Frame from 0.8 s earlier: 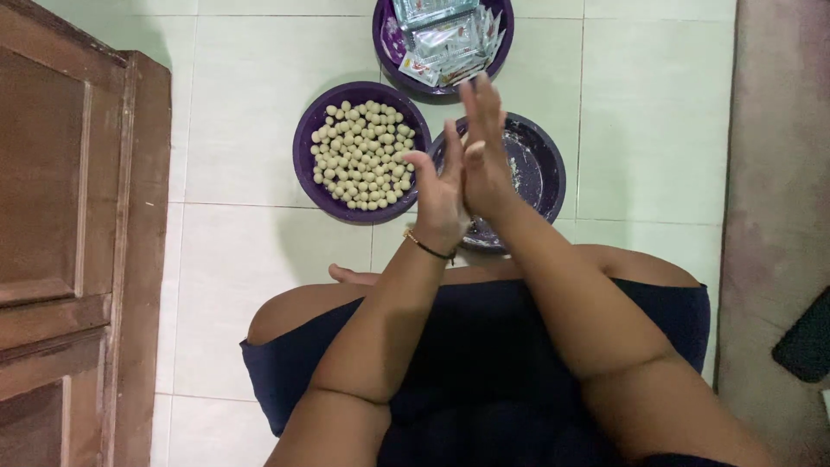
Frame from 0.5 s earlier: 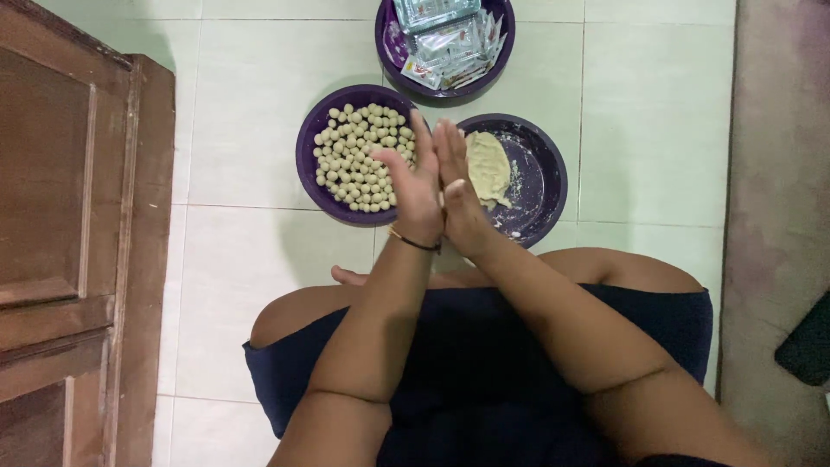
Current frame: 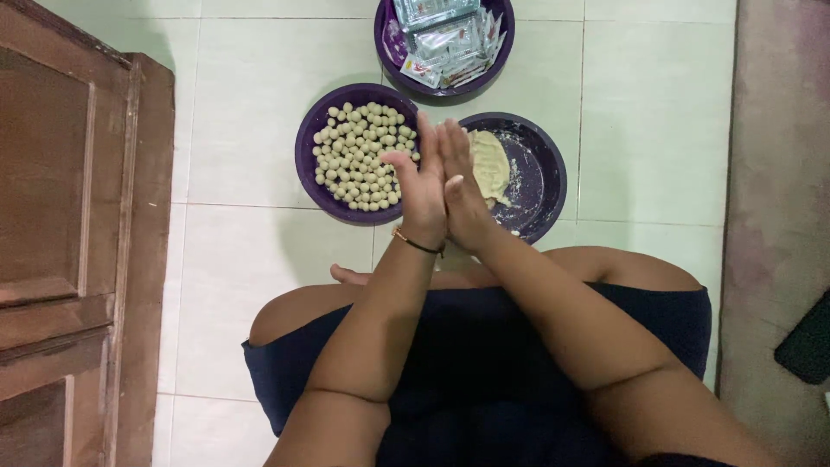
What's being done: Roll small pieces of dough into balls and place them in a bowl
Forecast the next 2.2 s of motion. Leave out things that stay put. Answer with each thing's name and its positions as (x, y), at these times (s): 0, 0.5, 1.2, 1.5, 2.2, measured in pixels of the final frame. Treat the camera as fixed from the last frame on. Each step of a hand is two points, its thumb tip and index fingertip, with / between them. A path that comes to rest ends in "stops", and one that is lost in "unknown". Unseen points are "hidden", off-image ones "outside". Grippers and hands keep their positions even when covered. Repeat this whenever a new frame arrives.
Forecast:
small piece of dough: (444, 192) (452, 189) (441, 206) (477, 190) (471, 184)
left hand: (389, 159)/(427, 121) (392, 164)/(441, 112) (385, 170)/(420, 123) (425, 180)/(458, 133) (414, 177)/(452, 129)
right hand: (457, 177)/(444, 119) (482, 160)/(464, 103) (458, 192)/(439, 131) (508, 148)/(495, 87) (491, 157)/(475, 93)

